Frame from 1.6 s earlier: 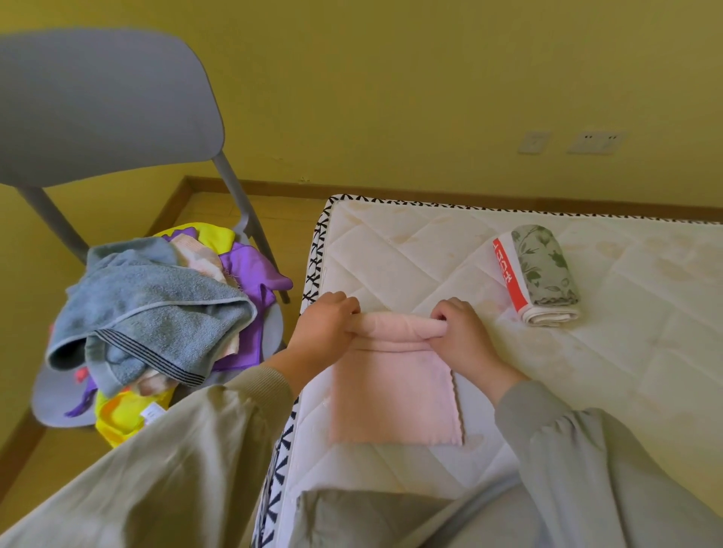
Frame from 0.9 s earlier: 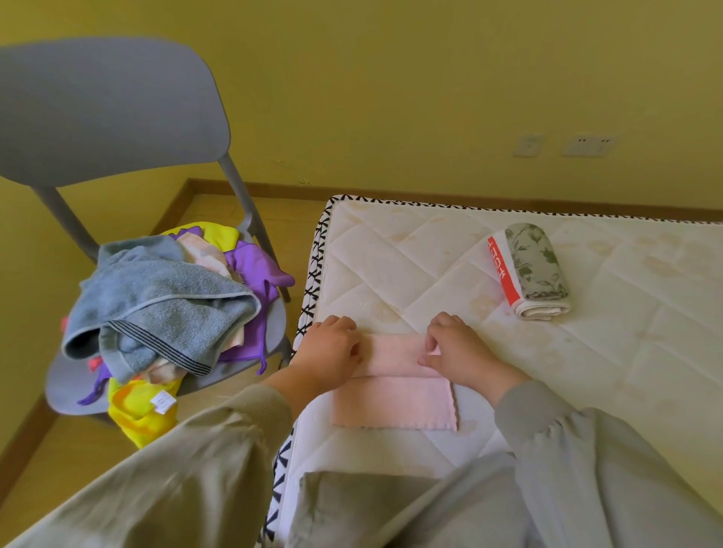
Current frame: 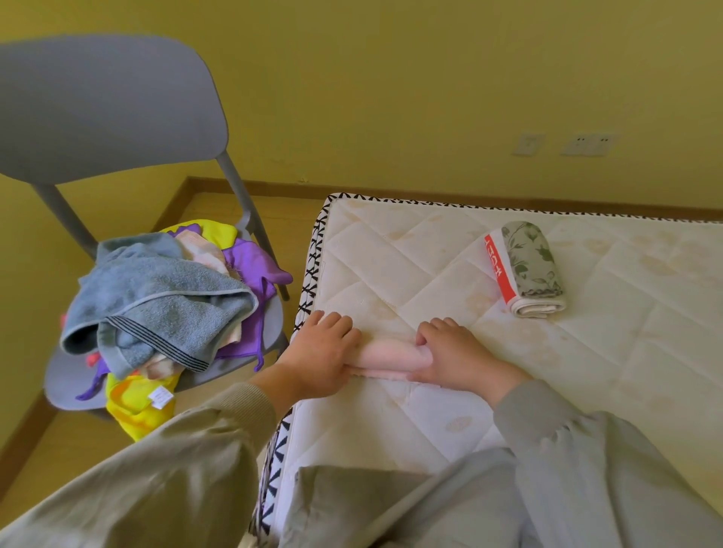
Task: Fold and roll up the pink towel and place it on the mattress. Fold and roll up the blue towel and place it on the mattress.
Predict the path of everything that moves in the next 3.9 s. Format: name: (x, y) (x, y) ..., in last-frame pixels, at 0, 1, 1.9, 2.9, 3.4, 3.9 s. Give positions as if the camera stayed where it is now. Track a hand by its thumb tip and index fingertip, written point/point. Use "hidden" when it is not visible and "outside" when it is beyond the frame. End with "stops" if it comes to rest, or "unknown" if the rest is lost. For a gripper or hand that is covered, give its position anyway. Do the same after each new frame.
pink towel: (387, 357) (391, 369) (556, 351) (569, 332) (601, 348) hidden
left hand: (342, 372)/(342, 351) (352, 365)/(342, 343) (511, 358)/(504, 359) (505, 319)/(494, 312) (349, 297)/(335, 256) (140, 331)/(135, 281)
right hand: (409, 369)/(418, 345) (419, 380)/(426, 362) (582, 326)/(586, 337) (578, 314)/(590, 303) (411, 280)/(419, 255) (208, 289)/(220, 263)

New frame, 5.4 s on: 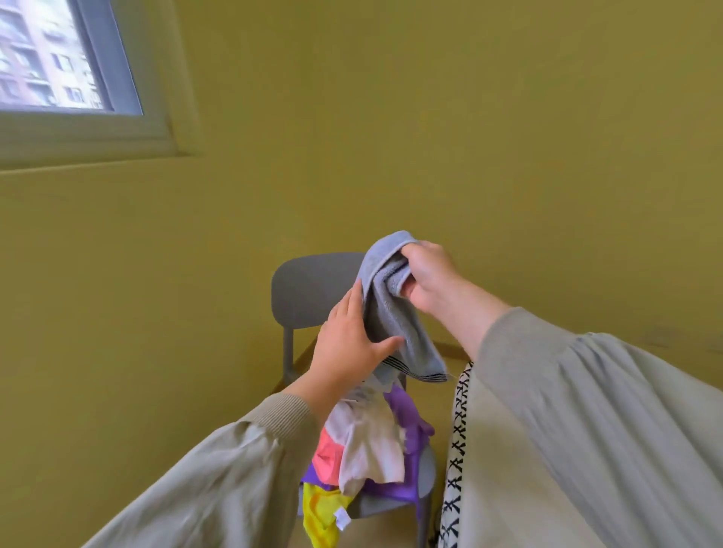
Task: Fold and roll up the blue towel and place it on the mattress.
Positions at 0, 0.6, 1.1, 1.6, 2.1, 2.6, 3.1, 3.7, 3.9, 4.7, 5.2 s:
blue towel: (395, 311) (468, 384) (438, 350) (475, 387) (466, 370) (534, 275) (630, 180) outside (719, 190) (672, 295) (564, 378)
left hand: (403, 335)/(359, 275) (448, 253)/(444, 268) (423, 227)/(417, 248) (423, 242)/(436, 254) (437, 224)/(465, 237) (515, 89)/(520, 112) outside outside outside (488, 39)/(487, 75) (486, 224)/(496, 222)
right hand: (398, 255)/(388, 245) (512, 211)/(505, 228) (484, 274)/(493, 281) (557, 155)/(564, 134) (574, 137)/(544, 103) outside unknown

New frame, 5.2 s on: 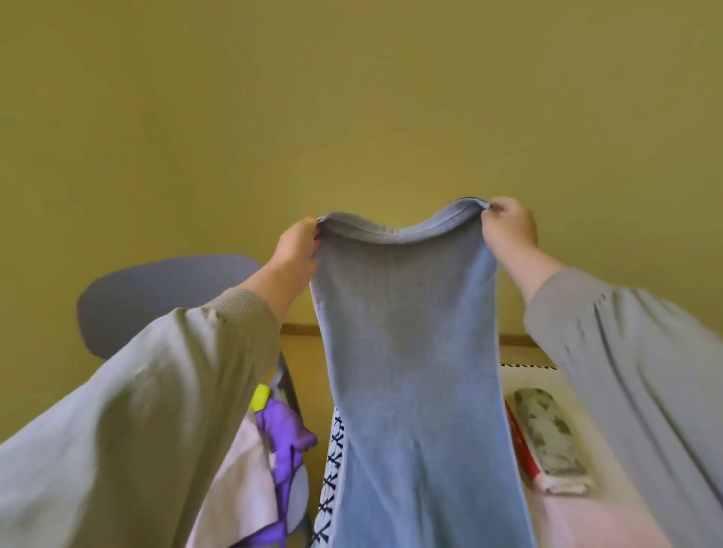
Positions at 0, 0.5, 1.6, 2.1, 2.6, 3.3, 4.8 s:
blue towel: (415, 384) (423, 462) (429, 497) (426, 505) (426, 504) (418, 398) (411, 445)
left hand: (316, 225)/(328, 222) (337, 330)/(342, 335) outside/(353, 544) outside outside (349, 342)/(353, 346) (324, 507)/(318, 520)
right hand: (492, 213)/(485, 209) (493, 327)/(487, 330) (552, 544)/(548, 545) outside outside (485, 352)/(483, 353) (515, 510)/(521, 534)

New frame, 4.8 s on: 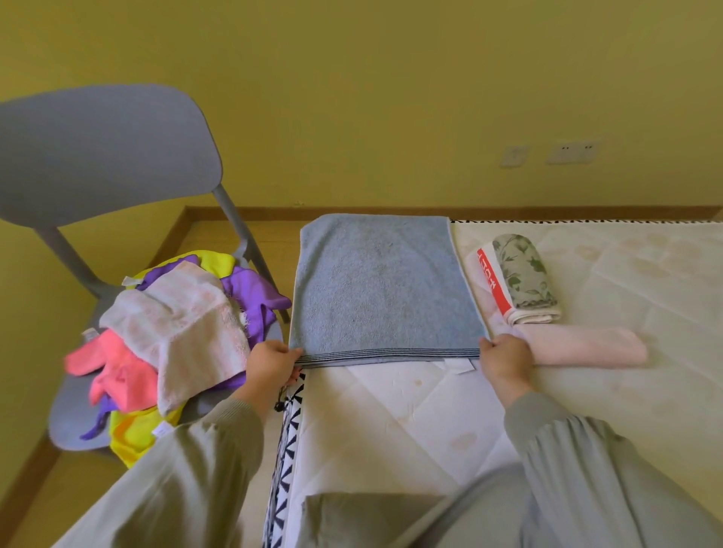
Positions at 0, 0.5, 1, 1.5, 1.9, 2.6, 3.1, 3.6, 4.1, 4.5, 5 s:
blue towel: (384, 290) (380, 288) (374, 289) (377, 285) (375, 287) (384, 290) (383, 289) (382, 289) (374, 334) (393, 276) (414, 292)
left hand: (298, 350)/(293, 361) (390, 360)/(396, 334) (411, 316)/(403, 333) (397, 319)/(405, 325) (397, 321)/(406, 327) (431, 365)/(446, 342) (383, 352)/(401, 328) (333, 351)/(354, 339) (399, 426)/(414, 418) (335, 226)/(340, 216) (360, 203)/(374, 159)
right hand: (483, 339)/(486, 357) (470, 326)/(472, 331) (457, 331)/(444, 312) (456, 340)/(469, 346) (451, 335)/(459, 331) (502, 321)/(491, 316) (471, 336)/(486, 343) (474, 340)/(480, 330) (453, 301)/(448, 299) (452, 154)/(413, 135) outside

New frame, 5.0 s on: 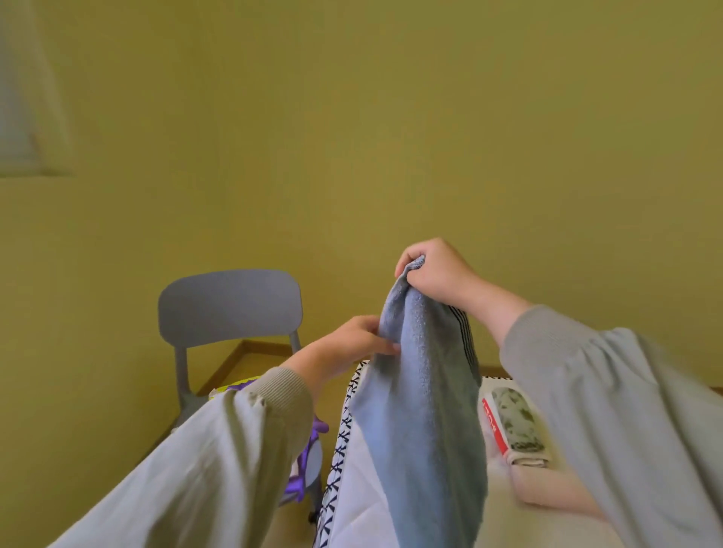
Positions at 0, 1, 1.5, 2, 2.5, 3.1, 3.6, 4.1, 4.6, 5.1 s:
blue towel: (424, 407) (400, 414) (410, 468) (402, 486) (406, 438) (408, 461) stops
left hand: (398, 355)/(405, 335) (299, 338)/(301, 352) (321, 355)/(311, 372) (327, 397)/(333, 402) (330, 363)/(338, 370) (323, 487)/(337, 473) (319, 493)/(336, 479) (327, 486)/(328, 471) (392, 465)/(388, 437) (390, 464)/(387, 436)
right hand: (420, 273)/(396, 280) (501, 328)/(511, 335) (493, 368)/(502, 380) (470, 413)/(472, 417) (478, 377)/(475, 378) (496, 493)/(492, 485) (497, 481)/(492, 481) (458, 467)/(463, 444) (404, 460)/(406, 434) (449, 443)/(467, 427)

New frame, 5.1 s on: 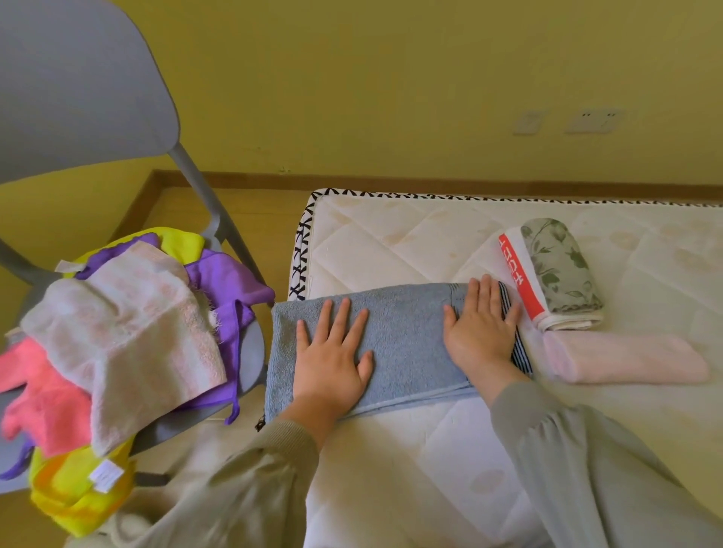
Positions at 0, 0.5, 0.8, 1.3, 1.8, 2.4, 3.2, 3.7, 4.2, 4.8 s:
blue towel: (395, 347) (395, 347) (395, 347) (391, 350) (392, 347) (393, 347) (396, 345) (396, 345) (397, 345) (381, 323)
left hand: (370, 347)/(361, 304) (370, 347)/(362, 303) (346, 344)/(347, 310) (252, 316)/(278, 299) (276, 313)/(284, 299) (284, 294)/(280, 292) (343, 341)/(328, 302) (316, 354)/(271, 321) (298, 340)/(283, 342) (322, 266)/(338, 222)
right hand: (453, 303)/(478, 277) (463, 302)/(485, 278) (382, 339)/(391, 304) (384, 343)/(393, 306) (383, 343)/(392, 308) (383, 342)/(391, 307) (434, 319)/(442, 286) (374, 363)/(376, 321) (376, 364)/(377, 322) (403, 278)/(402, 222)

